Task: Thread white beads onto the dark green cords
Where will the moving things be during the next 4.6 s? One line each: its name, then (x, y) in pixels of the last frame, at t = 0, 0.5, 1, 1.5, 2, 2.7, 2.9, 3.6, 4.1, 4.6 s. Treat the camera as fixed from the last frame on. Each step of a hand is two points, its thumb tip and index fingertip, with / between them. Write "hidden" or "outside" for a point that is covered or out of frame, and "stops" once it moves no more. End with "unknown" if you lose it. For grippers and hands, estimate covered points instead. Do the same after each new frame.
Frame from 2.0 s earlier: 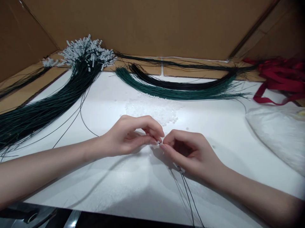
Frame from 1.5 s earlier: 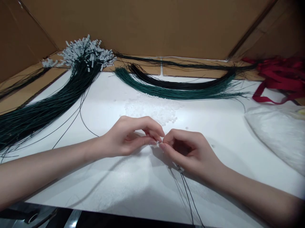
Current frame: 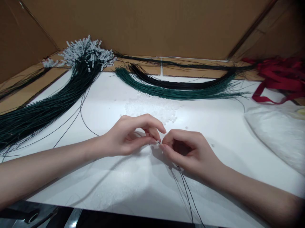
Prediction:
dark green cords with white beads: (180, 170) (180, 169) (179, 167) (179, 167) (179, 168) (175, 170) (175, 169) (175, 166) (176, 169) (177, 169)
left hand: (157, 143)/(165, 134) (157, 143)/(165, 134) (155, 142)/(165, 134) (153, 141)/(163, 130) (154, 143)/(165, 137) (153, 141)/(163, 131) (152, 141)/(162, 130) (154, 138)/(162, 128) (153, 140)/(163, 132) (153, 125)/(155, 126)
right hand: (161, 147)/(167, 156) (161, 146)/(167, 155) (160, 144)/(164, 146) (160, 144)/(165, 142) (158, 145)/(163, 143) (164, 136)/(165, 148) (164, 137)/(167, 150) (169, 156)/(161, 138) (160, 146)/(166, 155) (162, 146)/(166, 155)

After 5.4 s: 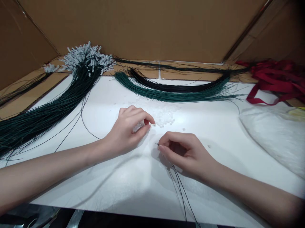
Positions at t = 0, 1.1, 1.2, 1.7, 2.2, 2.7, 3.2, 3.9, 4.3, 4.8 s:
small white bead: hidden (154, 136) (155, 138) (158, 141) (157, 143) (157, 145) (157, 145) (157, 146) hidden hidden
left hand: (148, 125)/(154, 125) (149, 134)/(154, 138) (150, 135)/(156, 141) (158, 144)/(160, 142) (157, 141)/(161, 144) (158, 147)/(160, 140) (156, 148)/(160, 139) (158, 148)/(162, 141) stops

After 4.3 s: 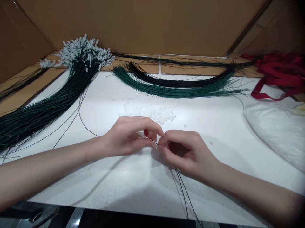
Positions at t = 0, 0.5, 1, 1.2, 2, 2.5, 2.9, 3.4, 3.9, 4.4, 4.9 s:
left hand: (158, 145)/(161, 138) (158, 146)/(162, 138) (158, 146)/(164, 139) (156, 145)/(163, 139) (158, 145)/(162, 137) (156, 144)/(163, 138) (154, 144)/(162, 136) (151, 145)/(163, 136) (150, 145)/(164, 136) (152, 145)/(163, 135) (153, 147)/(164, 136)
right hand: (162, 150)/(163, 156) (161, 150)/(162, 156) (162, 149)/(164, 156) (162, 149)/(165, 158) (161, 148)/(161, 151) (161, 147)/(161, 144) (159, 149)/(164, 150) (159, 148)/(164, 146) (158, 149)/(162, 148) (159, 148)/(163, 152) (158, 148)/(163, 150)

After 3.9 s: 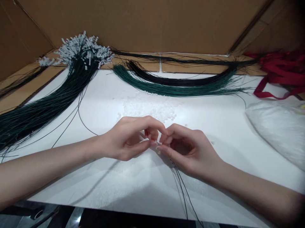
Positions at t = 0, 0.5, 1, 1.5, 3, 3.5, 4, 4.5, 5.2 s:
left hand: (150, 144)/(164, 135) (152, 144)/(164, 134) (153, 146)/(165, 136) (153, 146)/(165, 139) (151, 145)/(164, 139) (150, 145)/(165, 138) (152, 135)/(161, 130) (159, 144)/(168, 133) (163, 137)/(155, 140)
right hand: (159, 148)/(163, 147) (159, 147)/(163, 152) (158, 147)/(163, 149) (158, 148)/(162, 151) (159, 148)/(162, 150) (160, 148)/(162, 150) (159, 149)/(162, 151) (158, 153)/(164, 154) (159, 143)/(161, 146)

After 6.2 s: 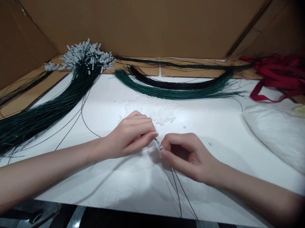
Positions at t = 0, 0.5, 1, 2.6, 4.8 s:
dark green cords with white beads: (172, 167) (175, 168) (174, 165) (47, 6) hidden
left hand: (156, 134)/(150, 142) (160, 152)/(161, 147) (158, 149)/(158, 147) unknown
right hand: (160, 158)/(172, 160) (162, 159)/(176, 164) (169, 161)/(175, 167) outside (131, 57)/(133, 64)

